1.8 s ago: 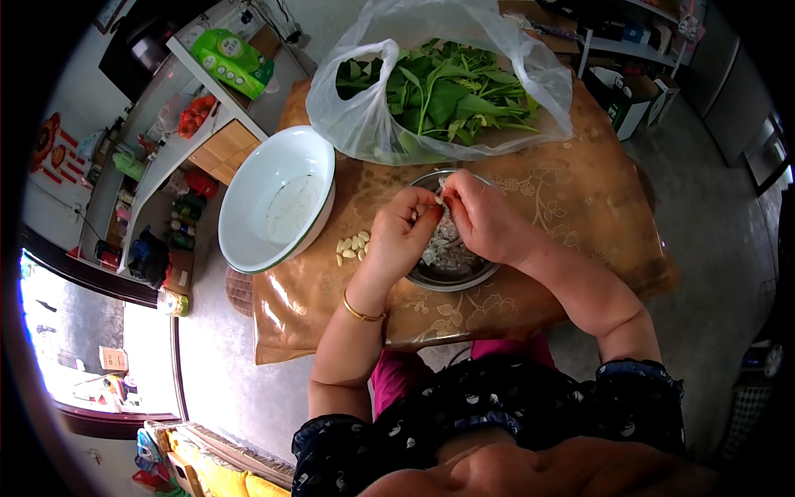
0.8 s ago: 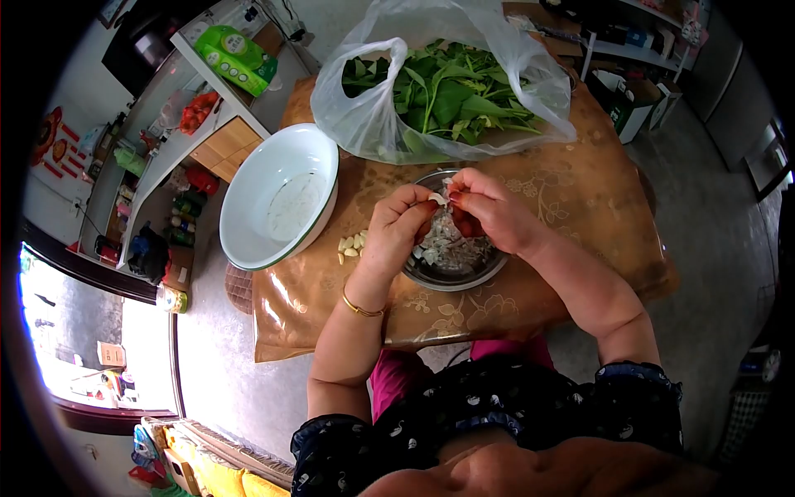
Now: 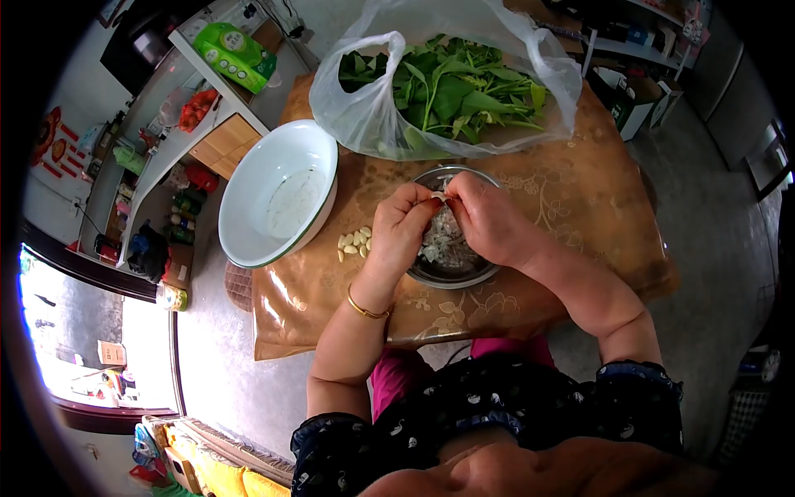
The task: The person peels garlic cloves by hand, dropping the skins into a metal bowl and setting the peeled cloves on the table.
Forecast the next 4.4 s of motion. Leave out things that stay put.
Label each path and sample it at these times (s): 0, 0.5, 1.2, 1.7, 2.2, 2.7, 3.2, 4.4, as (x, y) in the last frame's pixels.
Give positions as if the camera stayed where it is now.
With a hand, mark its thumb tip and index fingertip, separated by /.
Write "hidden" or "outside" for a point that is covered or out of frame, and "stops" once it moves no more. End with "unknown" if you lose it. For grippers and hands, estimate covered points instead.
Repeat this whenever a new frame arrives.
garlic clove: (439, 196) (445, 205) (452, 208) (405, 180) hidden hidden hidden hidden
left hand: (434, 203)/(438, 205) (438, 211)/(441, 212) (447, 218)/(447, 214) (402, 187)/(402, 177) (348, 237)/(343, 238) (347, 229)/(352, 231) (383, 157)/(400, 152) (413, 179)/(422, 171)
right hand: (454, 203)/(454, 195) (458, 197)/(456, 190) (465, 186)/(463, 177) (460, 198)/(461, 191) (464, 213)/(464, 204) (461, 211)/(469, 204) (457, 215)/(460, 201) (458, 183)/(455, 177)

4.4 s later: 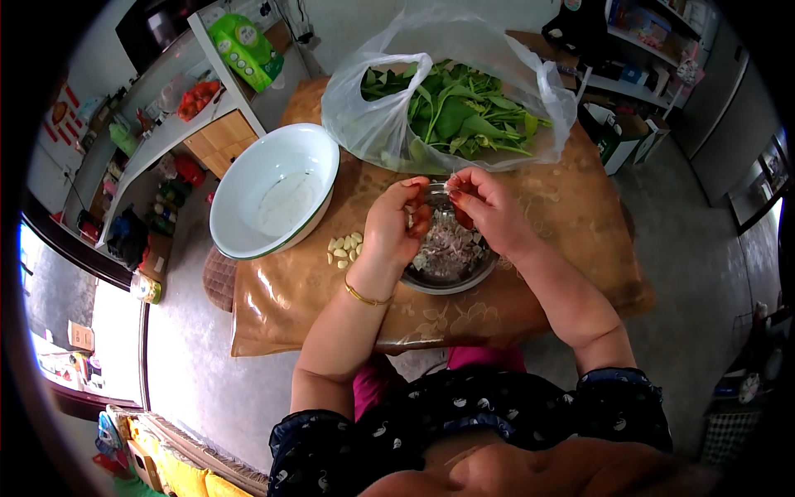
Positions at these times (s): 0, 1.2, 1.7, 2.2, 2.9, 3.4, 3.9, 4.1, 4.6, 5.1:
garlic clove: hidden (440, 194) (438, 203) (441, 203) (445, 203) (446, 193) (436, 184) (423, 179) (444, 196) (448, 200)
left hand: (412, 189)/(421, 183) (433, 193)/(435, 196) (433, 197)/(436, 201) (433, 202)/(436, 207) (438, 197)/(439, 198) (443, 200)/(445, 189) (425, 181)/(432, 179) (418, 181)/(428, 177) (442, 199)/(446, 190) (443, 205)/(447, 192)
right hand: (454, 195)/(452, 190) (453, 208)/(448, 209) (452, 217)/(453, 211) (450, 224)/(451, 217) (453, 209)/(453, 206) (461, 199)/(455, 203) (461, 203)/(457, 208) (460, 203)/(456, 208) (455, 198)/(455, 193) (455, 198)/(456, 196)

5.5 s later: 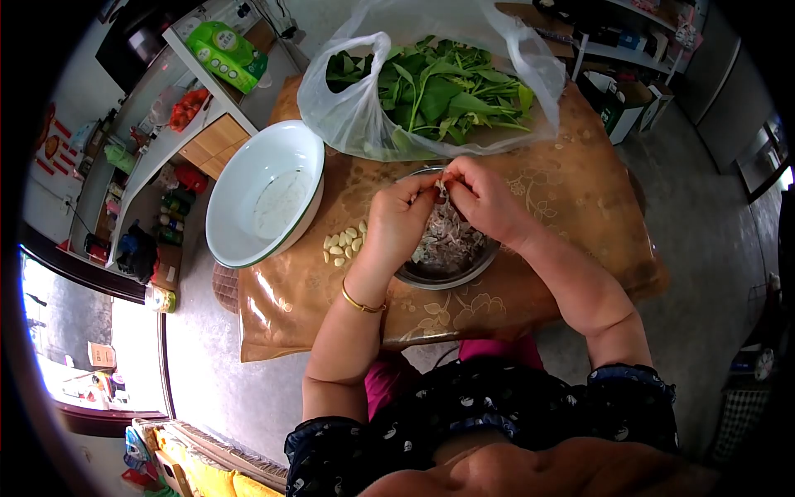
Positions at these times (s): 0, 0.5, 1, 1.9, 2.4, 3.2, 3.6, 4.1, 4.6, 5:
left hand: (433, 191)/(440, 177) (418, 181)/(429, 174) (426, 190)/(436, 171) (432, 192)/(442, 178) (431, 188)/(439, 182) (418, 182)/(425, 179) (428, 182)/(430, 174) (429, 187)/(431, 178) (421, 180)/(430, 178) (422, 179)/(428, 176)

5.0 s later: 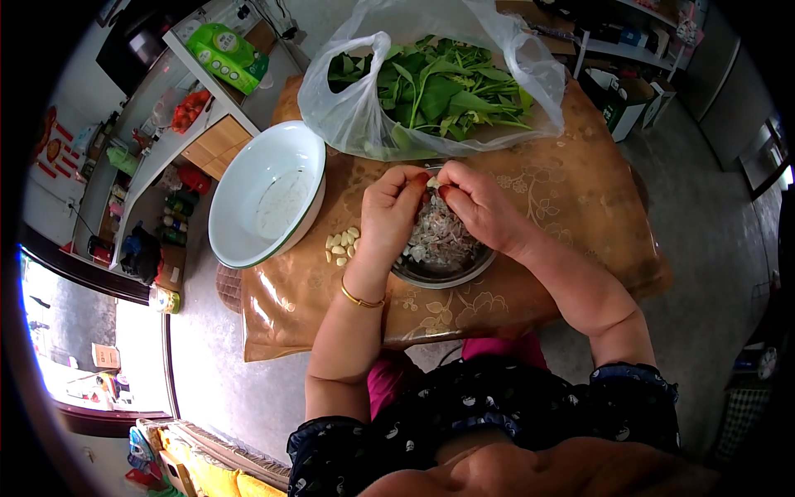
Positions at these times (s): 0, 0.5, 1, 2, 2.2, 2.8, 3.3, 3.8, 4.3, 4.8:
garlic clove: (432, 183) (434, 178) (420, 172) (430, 185) (430, 185) (433, 186) (435, 186) (434, 186) (437, 185) (428, 185)
left hand: (422, 178)/(429, 175) (423, 179)/(433, 178) (406, 169)/(419, 168) (419, 178)/(423, 190) (420, 179)/(421, 194) (423, 183)/(421, 195) (425, 186)/(422, 193) (427, 186)/(425, 189) (430, 185)/(430, 192) (418, 177)/(428, 185)
right hand: (445, 191)/(444, 189) (453, 189)/(445, 193) (456, 188)/(450, 193) (444, 191)/(448, 181) (444, 191)/(445, 182) (444, 196)/(445, 189) (449, 202)/(451, 194) (445, 199)/(451, 191) (452, 186)/(456, 176) (459, 182)/(459, 172)

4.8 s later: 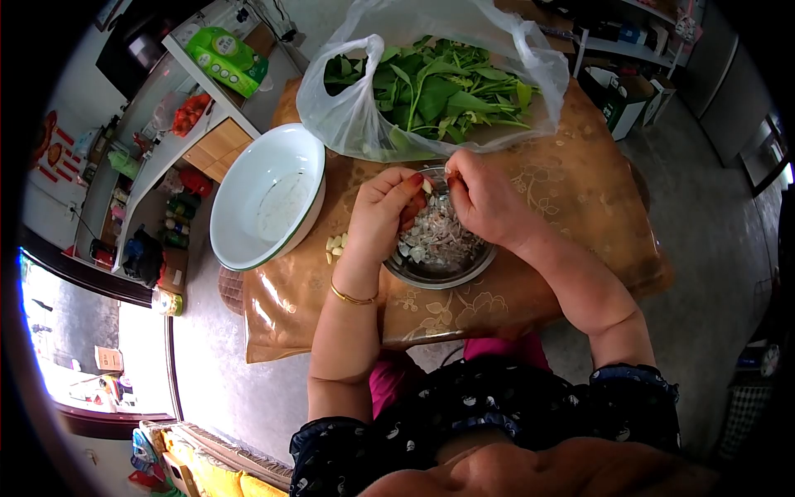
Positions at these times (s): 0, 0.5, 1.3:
right hand: (456, 183)/(456, 173) (447, 189)/(447, 182) (447, 192)/(444, 185)

